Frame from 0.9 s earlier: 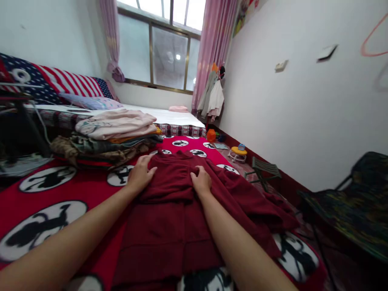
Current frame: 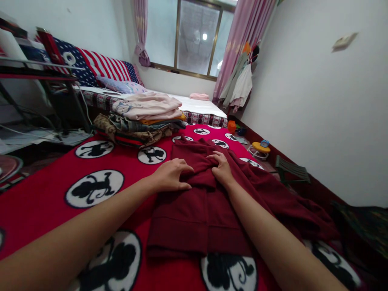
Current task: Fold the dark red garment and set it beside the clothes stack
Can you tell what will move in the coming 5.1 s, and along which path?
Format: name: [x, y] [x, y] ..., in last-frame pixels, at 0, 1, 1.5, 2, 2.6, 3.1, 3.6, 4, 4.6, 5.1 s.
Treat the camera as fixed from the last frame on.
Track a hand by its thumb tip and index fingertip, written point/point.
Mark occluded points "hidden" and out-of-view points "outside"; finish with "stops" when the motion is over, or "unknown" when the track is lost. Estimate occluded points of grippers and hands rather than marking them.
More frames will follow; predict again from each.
dark red zip-up jacket: [212, 198] [217, 200] [219, 198] [221, 193] [200, 193] [201, 194] stops
left hand: [192, 186]/[195, 172] [203, 173]/[200, 159] [200, 178]/[199, 165] [201, 177]/[200, 164] [190, 167]/[192, 148] [200, 173]/[198, 171] [205, 184]/[204, 183] [209, 188]/[211, 189] [197, 169]/[204, 170] [198, 180]/[207, 176]
right hand: [216, 168]/[207, 157] [204, 166]/[204, 156] [261, 178]/[261, 175] [303, 160]/[305, 167] [221, 166]/[221, 158] [252, 199]/[254, 196] [273, 256]/[266, 259] [231, 163]/[228, 162] [223, 145]/[221, 146] [227, 169]/[225, 160]

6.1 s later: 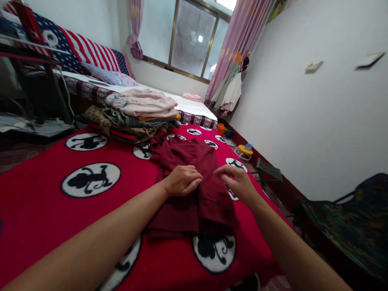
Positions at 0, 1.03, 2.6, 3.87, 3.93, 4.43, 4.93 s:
dark red zip-up jacket: [194, 184] [181, 182] [184, 180] [192, 185] [192, 185] [188, 187] [188, 189]
left hand: [201, 182]/[201, 184] [150, 165]/[150, 165] [109, 101]/[115, 109] [175, 171]/[179, 171] [174, 171]/[181, 170] [176, 166]/[171, 172] [192, 166]/[192, 163]
right hand: [220, 176]/[213, 175] [187, 164]/[184, 161] [205, 149]/[198, 151] [239, 163]/[235, 160] [240, 165]/[236, 161] [216, 152]/[208, 151] [207, 162]/[213, 154]

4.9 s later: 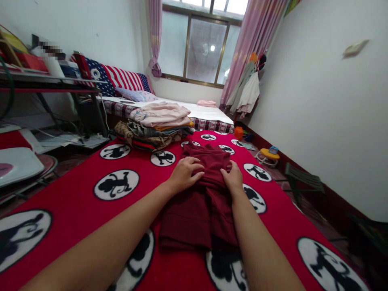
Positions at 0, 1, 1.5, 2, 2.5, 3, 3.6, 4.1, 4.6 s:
dark red zip-up jacket: [202, 196] [205, 199] [204, 199] [208, 200] [209, 199] [208, 199] [208, 198] [206, 198] [205, 196]
left hand: [204, 173]/[205, 169] [208, 182]/[211, 175] [207, 183]/[211, 175] [207, 183]/[210, 171] [207, 183]/[209, 171] [207, 183]/[209, 171] [206, 174]/[205, 169] [205, 178]/[205, 169] [207, 178]/[205, 170]
right hand: [222, 169]/[228, 160] [197, 145]/[199, 151] [190, 146]/[190, 147] [202, 148]/[200, 148] [220, 159]/[225, 158] [221, 163]/[220, 165] [231, 158]/[230, 158] [221, 200]/[216, 195] [244, 230]/[225, 223]

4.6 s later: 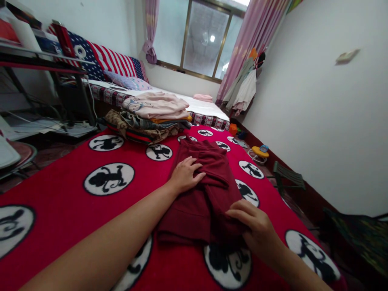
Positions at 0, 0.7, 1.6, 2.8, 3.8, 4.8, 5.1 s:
dark red zip-up jacket: [203, 192] [203, 193] [202, 193] [209, 142] [205, 152] [198, 174] [199, 172]
left hand: [205, 174]/[203, 166] [202, 170]/[202, 166] [184, 161]/[186, 155] unknown
right hand: [241, 225]/[223, 219] [208, 206]/[199, 192] [211, 175]/[208, 164] [234, 138]/[239, 132] [220, 166]/[215, 157] [220, 165]/[230, 161] [217, 167]/[222, 162]

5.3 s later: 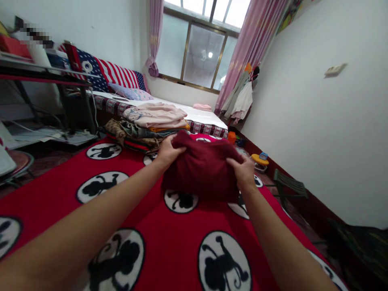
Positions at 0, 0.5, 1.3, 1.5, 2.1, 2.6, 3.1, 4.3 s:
left hand: [188, 148]/[183, 136] [165, 177]/[175, 181] [172, 171]/[174, 171] [172, 176]/[181, 172] [170, 171]/[178, 170] [191, 161]/[187, 169] [216, 176]/[211, 162] [185, 166]/[180, 156]
right hand: [227, 157]/[230, 152] [236, 183]/[233, 173] [233, 185]/[227, 178] [233, 186]/[226, 177] [231, 183]/[225, 181] [225, 181]/[223, 191] [232, 179]/[228, 183] [236, 183]/[230, 181]

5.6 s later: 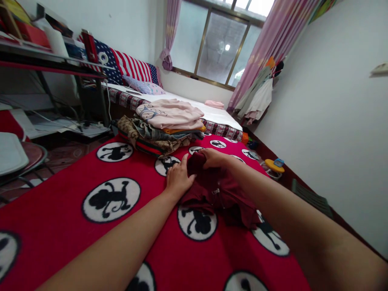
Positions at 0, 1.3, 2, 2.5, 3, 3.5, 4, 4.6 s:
dark red zip-up jacket: [215, 192] [220, 185] [217, 188] [226, 215] [225, 210] [218, 213] [216, 211] [237, 195]
left hand: [194, 174]/[187, 155] [203, 180]/[194, 171] [215, 147]/[221, 145] [232, 208]/[231, 205] [184, 232]/[204, 207] [189, 235]/[208, 224] [182, 228]/[201, 226] [193, 176]/[200, 176]
right hand: [205, 168]/[196, 159] [238, 183]/[244, 164] [240, 205]/[239, 210] [278, 245]/[273, 231] [261, 212]/[267, 223] [246, 207]/[244, 201] [185, 252]/[190, 232] [261, 195]/[259, 203]

